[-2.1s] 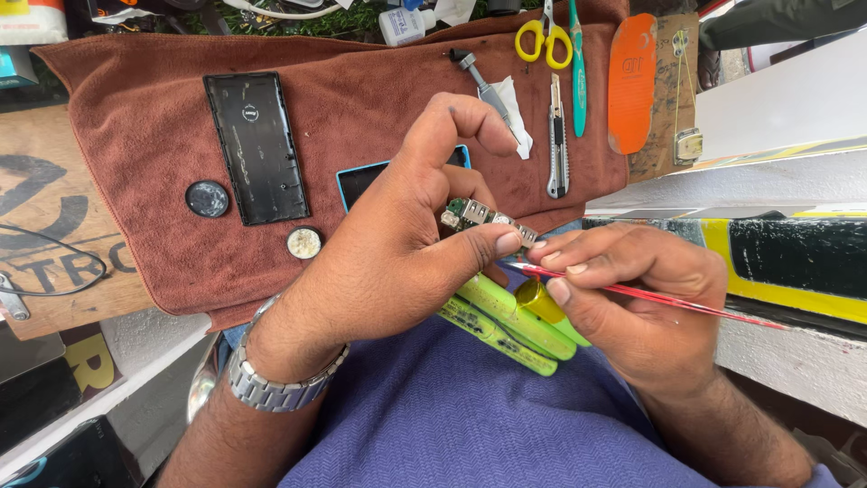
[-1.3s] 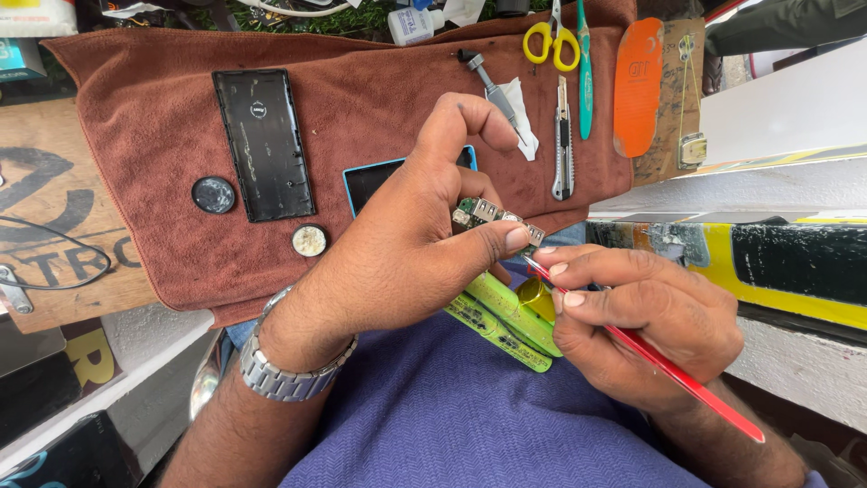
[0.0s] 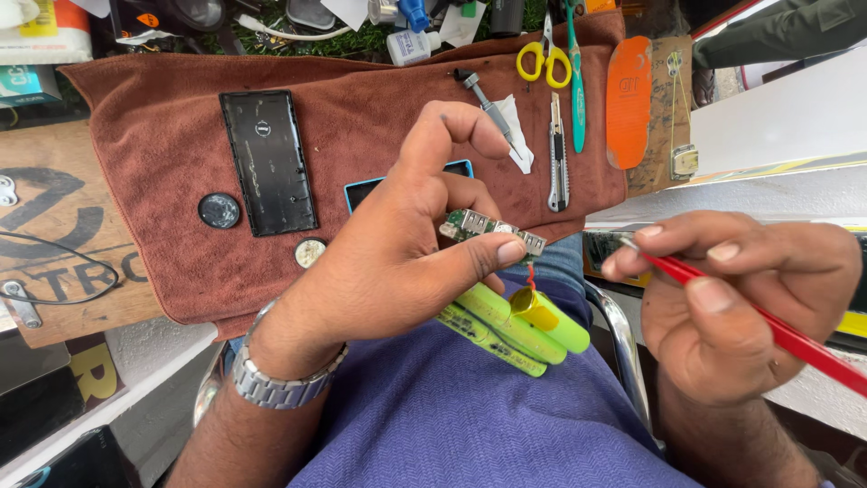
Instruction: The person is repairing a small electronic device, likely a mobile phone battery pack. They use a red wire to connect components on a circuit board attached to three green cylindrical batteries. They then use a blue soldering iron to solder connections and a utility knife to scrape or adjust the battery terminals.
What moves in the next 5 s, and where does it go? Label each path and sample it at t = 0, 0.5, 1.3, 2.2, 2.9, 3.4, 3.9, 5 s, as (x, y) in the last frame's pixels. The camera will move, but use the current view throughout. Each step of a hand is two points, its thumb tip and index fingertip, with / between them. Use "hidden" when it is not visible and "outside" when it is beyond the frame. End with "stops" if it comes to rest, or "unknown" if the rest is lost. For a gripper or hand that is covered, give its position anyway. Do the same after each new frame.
green battery pack with circuit board: (504, 312) (476, 335) (445, 323) (464, 345) (542, 332) (553, 329) (475, 232) (470, 235)
red tweezers: (752, 314) (708, 297) (623, 267) (704, 285) (857, 137) (740, 177) (642, 218) (555, 218)
left hand: (516, 245)/(503, 151) (492, 263)/(496, 201) (485, 268)/(505, 208) (509, 303)/(538, 199) (593, 349)/(590, 305) (599, 379)/(593, 342) (518, 136)/(497, 124) (499, 146)/(489, 132)
right hand: (706, 274)/(720, 235) (672, 250)/(631, 208) (580, 215)/(558, 202) (688, 246)/(641, 193) (762, 199)/outside (720, 169)/(778, 124) (623, 238)/(653, 193) (552, 231)/(553, 203)

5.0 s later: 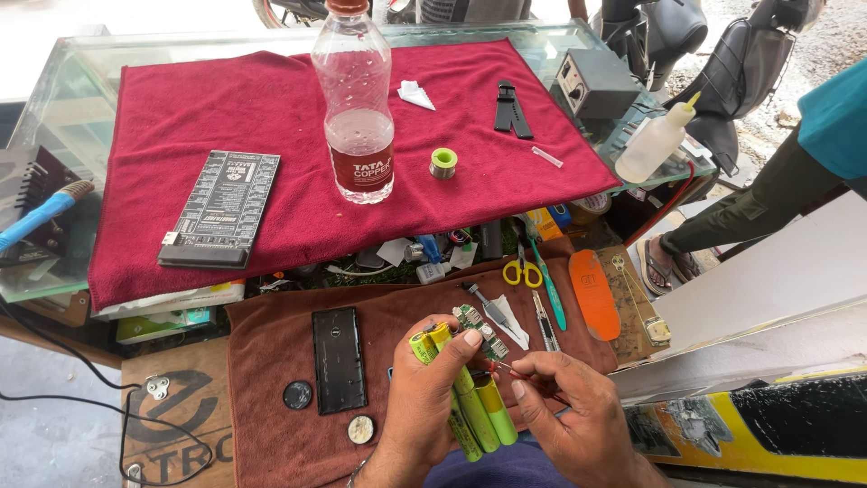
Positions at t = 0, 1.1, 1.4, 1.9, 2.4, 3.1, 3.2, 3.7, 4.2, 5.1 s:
green battery pack with circuit board: (465, 390) (475, 397) (488, 405) (488, 408) (472, 399) (475, 387) (472, 382) (477, 384) (475, 383) (489, 380)
red tweezers: (522, 377) (560, 382) (557, 377) (562, 379) hidden hidden hidden hidden hidden hidden
left hand: (470, 335)/(467, 329) (498, 352)/(481, 332) (510, 371)/(498, 343) (512, 370)/(505, 352) (477, 347)/(480, 352) (481, 330)/(480, 332) (474, 326)/(472, 330) (481, 338)/(481, 338) (487, 339)/(489, 339) (497, 341)/(498, 342)
right hand: (521, 385)/(519, 367) (534, 378)/(533, 348) (527, 369)/(519, 353) (530, 371)/(520, 361) (530, 372)/(511, 352) (535, 374)/(529, 354) (529, 377)/(526, 357) (528, 372)/(528, 357) (520, 363)/(520, 348) (531, 361)/(523, 356)

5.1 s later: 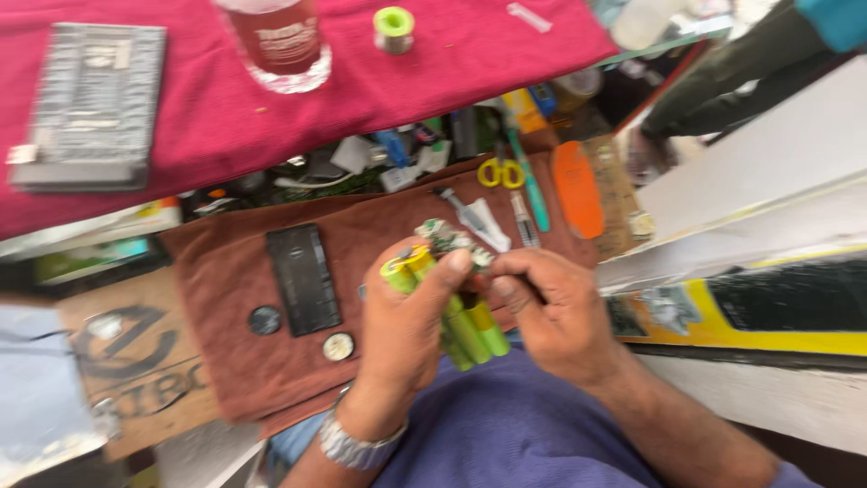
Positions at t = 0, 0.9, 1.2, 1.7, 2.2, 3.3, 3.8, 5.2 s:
left hand: (460, 259)/(461, 260) (454, 264)/(457, 264) (457, 269)/(456, 258) (445, 265)/(448, 257) (452, 268)/(456, 260) (454, 266)/(454, 261) (464, 272)/(461, 265) (456, 278)/(458, 274)
right hand: (501, 279)/(493, 274) (489, 282)/(487, 267) (487, 281)/(486, 272) (497, 274)/(493, 262) (489, 289)/(482, 270) (502, 282)/(490, 271) (493, 281)/(496, 265) (543, 272)/(547, 260)

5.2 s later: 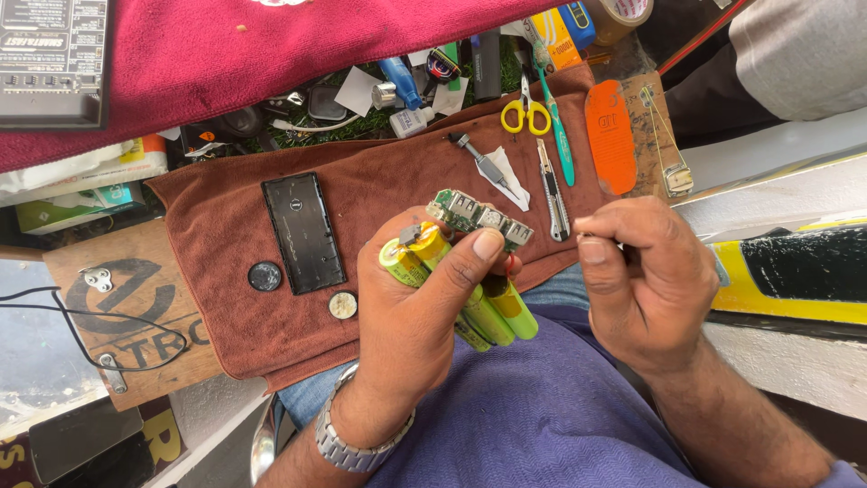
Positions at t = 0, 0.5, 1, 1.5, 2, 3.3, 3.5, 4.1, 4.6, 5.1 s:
green battery pack with circuit board: (467, 285) (470, 292) (451, 291) (451, 294) (455, 290) (463, 299) stops
red tweezers: hidden hidden (525, 253) (636, 325) (655, 334) (636, 345) (644, 347) (604, 382) (597, 380) (611, 365)
left hand: (487, 239)/(488, 235) (495, 250)/(496, 241) (464, 246)/(464, 225) (468, 240)/(481, 244) (469, 249)/(479, 241) (468, 254)/(472, 256) (468, 254)/(475, 249) (477, 271)/(481, 267) (462, 252)/(472, 250) (461, 246)/(475, 249)
right hand: (589, 235)/(596, 220) (602, 233)/(599, 228) (528, 258)/(503, 234) (620, 323)/(616, 250) (586, 309)/(601, 281) (566, 308)/(594, 288) (569, 310)/(597, 290) (537, 323)/(588, 319) (530, 322)/(573, 320) (535, 316)/(571, 313)

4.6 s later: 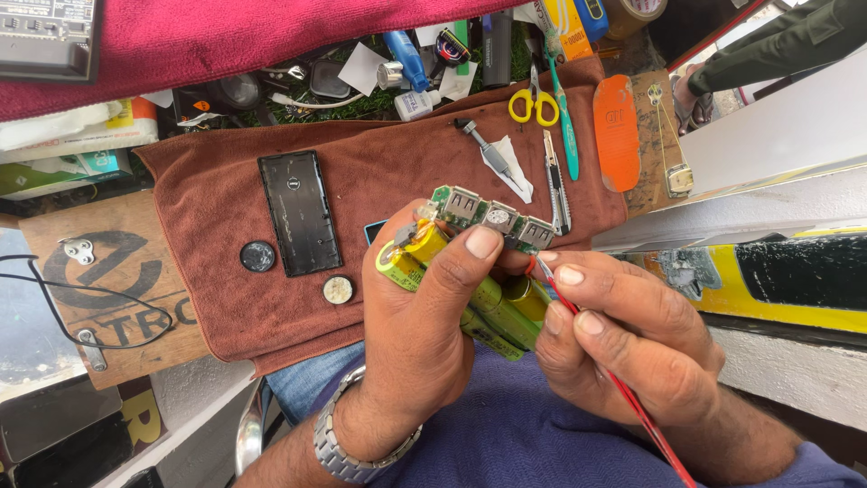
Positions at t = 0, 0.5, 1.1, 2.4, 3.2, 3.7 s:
green battery pack with circuit board: (471, 289) (476, 290) (488, 295) (486, 286) (479, 274) (363, 238)
red tweezers: (616, 377) (633, 363) (657, 356) (663, 346) (662, 330) (526, 242)
left hand: (482, 236)/(490, 234) (481, 229)/(494, 234) (496, 237)/(505, 239) (506, 239)/(508, 245) (489, 215)/(495, 223) (366, 187)/(354, 184)
right hand: (546, 314)/(595, 314) (553, 308)/(592, 307) (573, 313)/(608, 300) (583, 299)/(624, 294) (586, 253)/(612, 256) (515, 240)/(504, 222)

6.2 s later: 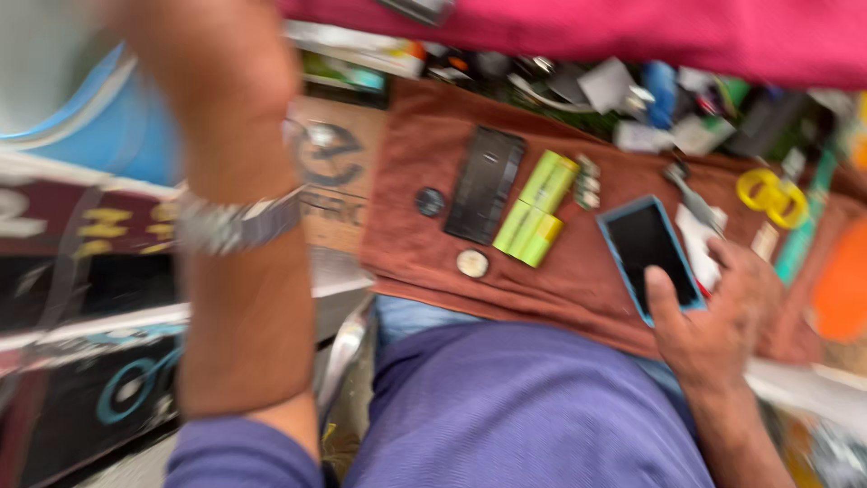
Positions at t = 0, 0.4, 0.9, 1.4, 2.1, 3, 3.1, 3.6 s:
green battery pack with circuit board: (536, 207) (536, 207) (536, 207) (538, 164) stops
blue-edged black plastic casing: (650, 258) (631, 219) stops
blue soldering iron: hidden (668, 266) (719, 273) (624, 266) (606, 261) stops
left hand: outside (666, 348)/(719, 311) (581, 322)/(581, 311) (553, 195)/(542, 193) (546, 198)/(555, 172) stops
right hand: (655, 277)/(714, 249) (618, 337)/(682, 262) (719, 270)/(715, 246) (601, 253)/(618, 237) (583, 241)/(599, 236) stops

